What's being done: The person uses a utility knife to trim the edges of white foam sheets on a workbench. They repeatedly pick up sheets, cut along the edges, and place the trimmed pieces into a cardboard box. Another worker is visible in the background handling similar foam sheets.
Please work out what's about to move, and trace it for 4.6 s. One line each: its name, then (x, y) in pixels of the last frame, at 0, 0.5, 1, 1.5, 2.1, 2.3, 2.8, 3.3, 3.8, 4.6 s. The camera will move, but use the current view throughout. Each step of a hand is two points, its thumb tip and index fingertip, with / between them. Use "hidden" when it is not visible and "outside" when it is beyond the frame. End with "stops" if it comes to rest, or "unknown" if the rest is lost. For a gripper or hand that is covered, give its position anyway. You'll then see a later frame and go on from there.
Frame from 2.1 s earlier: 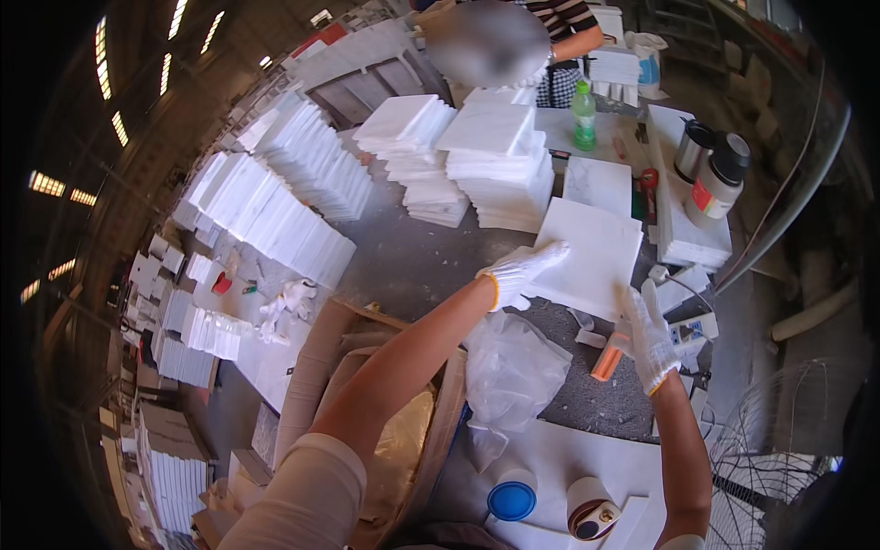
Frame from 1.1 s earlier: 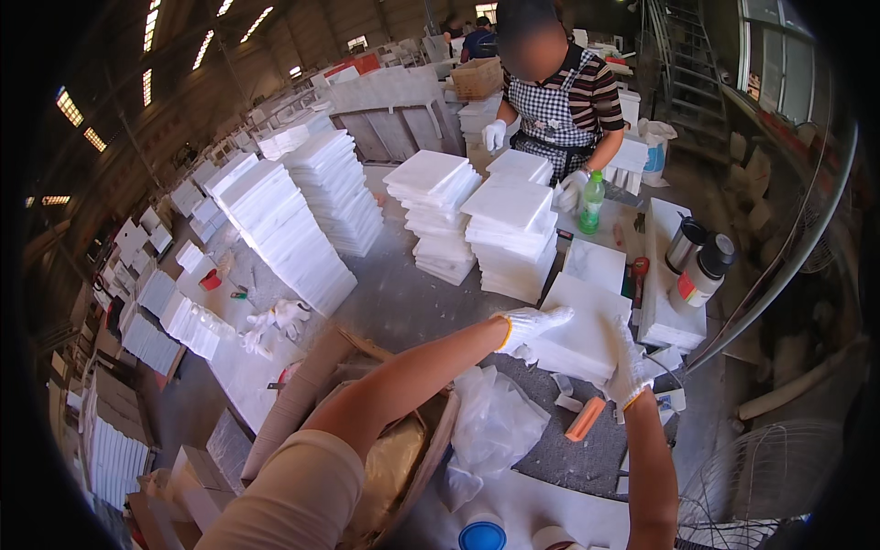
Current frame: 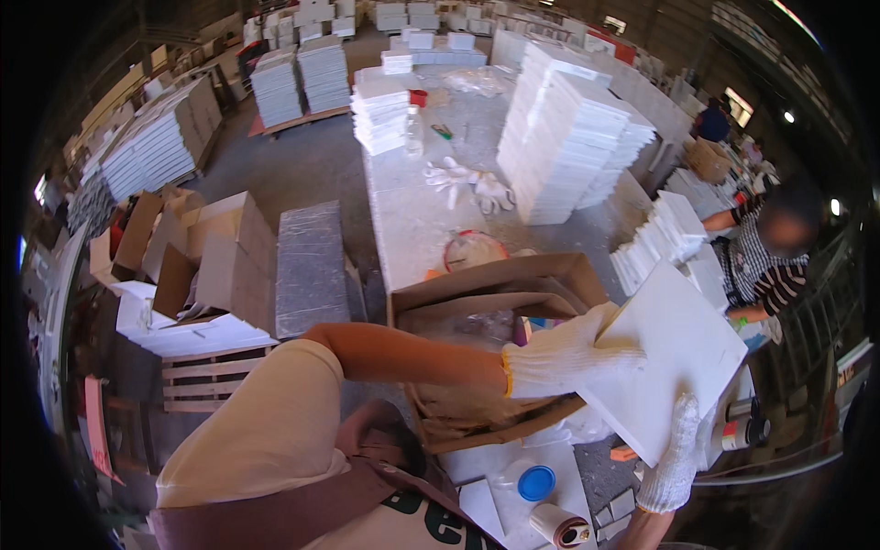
small stack of white square tiles: (663, 360) (380, 330) (297, 327) (316, 324) (390, 232) (408, 219) (416, 221) (412, 216) stops
left hand: (635, 361)/(628, 334) (333, 340)/(346, 292) (263, 328)/(281, 312) (288, 316)/(294, 317) (377, 216)/(380, 226) (401, 200)/(405, 208) (408, 206)/(401, 210) (415, 226)/(430, 201) (411, 244)/(432, 222) (412, 240)/(427, 225)
right hand: (695, 391)/(711, 370) (383, 372)/(478, 341) (305, 342)/(361, 326) (335, 333)/(356, 326) (403, 234)/(422, 247) (422, 225)/(438, 245) (414, 226)/(433, 242) (345, 285)/(358, 293) (361, 278)/(370, 274) (354, 273)/(356, 275)

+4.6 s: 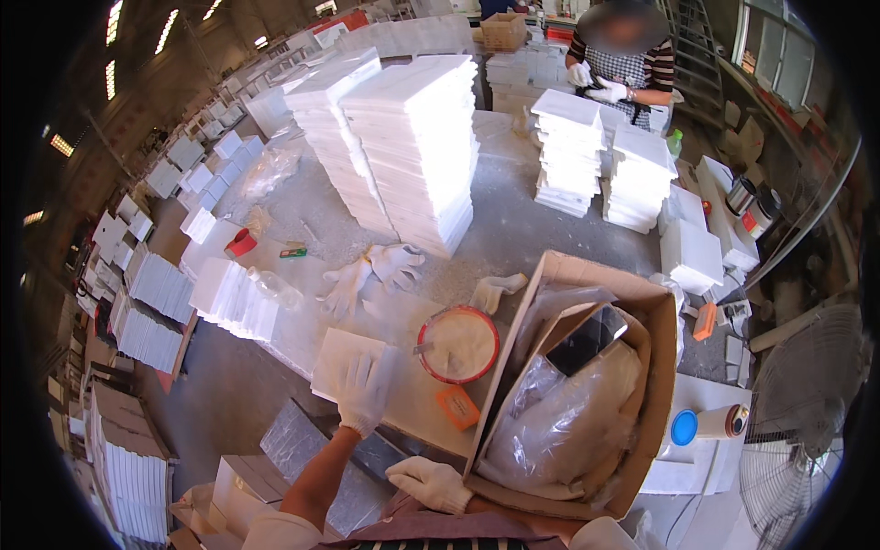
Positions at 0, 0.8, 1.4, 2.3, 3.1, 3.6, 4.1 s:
small white lump: (373, 308) (373, 308) (373, 308) (373, 308) (373, 302) (348, 322) (351, 323)
left hand: (382, 387)/(379, 363) (369, 391)/(363, 361) (348, 370)/(352, 356) (347, 346)/(349, 335) (381, 315)/(388, 305) (359, 337)/(362, 323) (361, 340)/(365, 324)
right hand: (393, 479)/(391, 472) (397, 435)/(407, 422) (372, 408)/(400, 401) (390, 414)/(412, 413) (431, 359)/(448, 348) (434, 358)/(453, 350) (433, 384)/(450, 380)

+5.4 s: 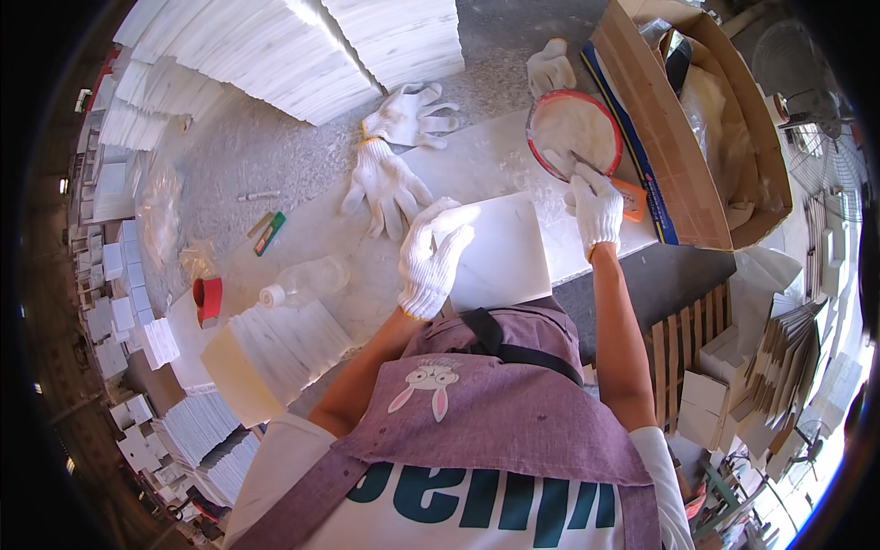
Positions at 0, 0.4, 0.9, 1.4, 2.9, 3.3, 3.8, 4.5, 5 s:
flat metal knife blade: (573, 162) (563, 208) (547, 237) (546, 231) (567, 221) (560, 222) (560, 214) (561, 255) (541, 248)
small white lump: (461, 220) (466, 222) (464, 221) (467, 221) (465, 207) (464, 208) (451, 183) (473, 201) (474, 198)
left hand: (467, 233)/(456, 209) (473, 236)/(462, 213) (471, 232)/(460, 213) (472, 231)/(460, 209) (483, 216)/(473, 203) (484, 217)/(470, 200) (472, 194)/(454, 189) (488, 212)/(474, 195) (488, 208)/(471, 187)
right hand: (577, 176)/(577, 168) (584, 224)/(582, 211) (564, 258)/(566, 243) (566, 257)/(570, 241) (560, 241)/(552, 231) (558, 244)/(551, 233) (565, 244)/(567, 207) (565, 273)/(568, 247) (549, 270)/(548, 245)

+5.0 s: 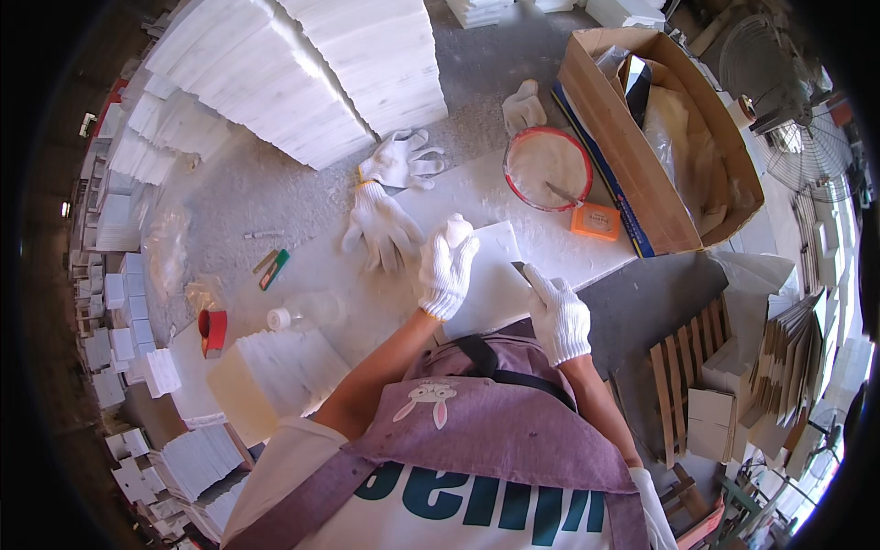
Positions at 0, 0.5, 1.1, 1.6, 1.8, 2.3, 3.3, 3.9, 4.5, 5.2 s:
flat metal knife blade: (524, 272) (512, 259) (514, 261) (516, 264) (509, 253) (510, 257) (508, 267) (507, 265) (520, 256) (527, 260)
right hand: (533, 293)/(530, 270) (521, 281)/(520, 257) (524, 282)/(521, 260) (526, 282)/(520, 259) (521, 279)/(515, 255) (522, 281)/(516, 258) (513, 288)/(512, 266) (516, 286)/(516, 263) (525, 279)/(528, 254) (527, 280)/(534, 255)

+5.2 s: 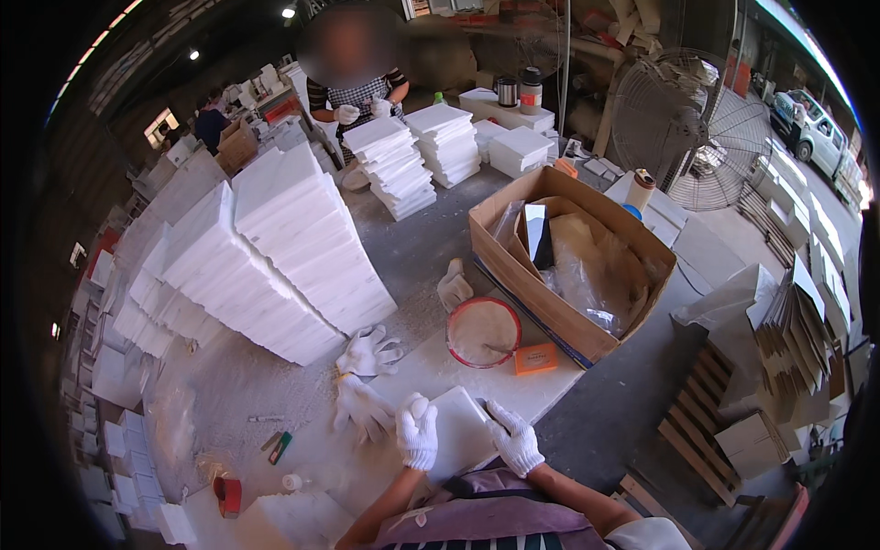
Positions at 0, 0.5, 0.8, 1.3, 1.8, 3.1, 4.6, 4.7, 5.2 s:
flat metal knife blade: (485, 408) (489, 409) (491, 408) (492, 408) (495, 407) (511, 412) stops
small white lump: (418, 406) (420, 407) (419, 406) (419, 406) (421, 407) (428, 409) (436, 409) stops
left hand: (432, 410)/(415, 399) (433, 411)/(416, 399) (432, 410)/(415, 399) (432, 409)/(417, 401) (433, 412)/(418, 401) (424, 418)/(424, 398) (434, 415)/(434, 401) stops
right hand: (490, 424)/(490, 403) (494, 424)/(495, 403) (495, 423)/(496, 403) (494, 423)/(497, 401) (493, 420)/(499, 402) (513, 425)/(516, 408) stops

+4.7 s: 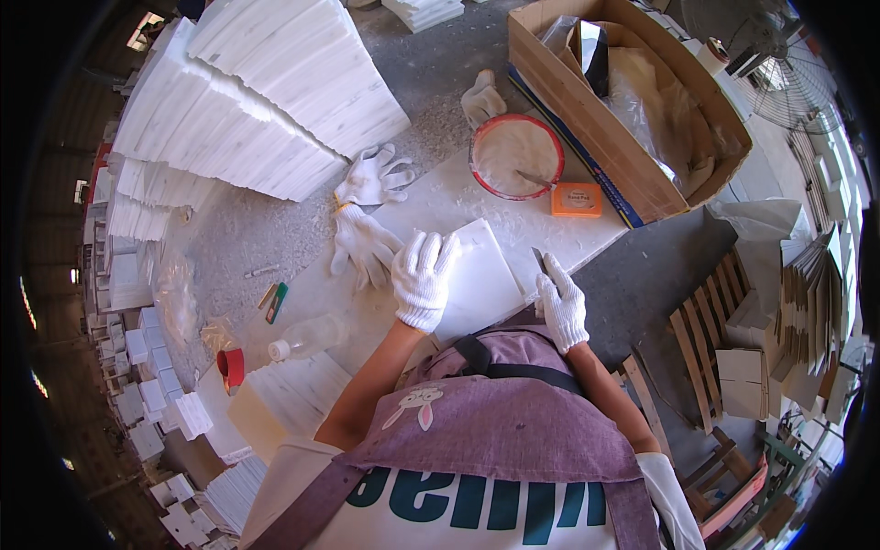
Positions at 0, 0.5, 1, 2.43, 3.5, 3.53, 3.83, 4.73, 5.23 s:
flat metal knife blade: (540, 261) (540, 260) (539, 259) (512, 194) (500, 239) (500, 239) (504, 243) (513, 210) (518, 193)
small white lump: (452, 247) (454, 247) (453, 248) (439, 239) stops
left hand: (450, 255)/(452, 239) (452, 256)/(453, 240) (450, 256)/(452, 239) (437, 253)/(419, 236) stops
right hand: (541, 278)/(547, 257) (541, 277)/(548, 257) (541, 276)/(546, 256) (520, 203)/(515, 186) (508, 257)/(505, 235) (508, 258)/(504, 236) (510, 260)/(509, 235) (523, 201)/(516, 187) (525, 203)/(518, 186)

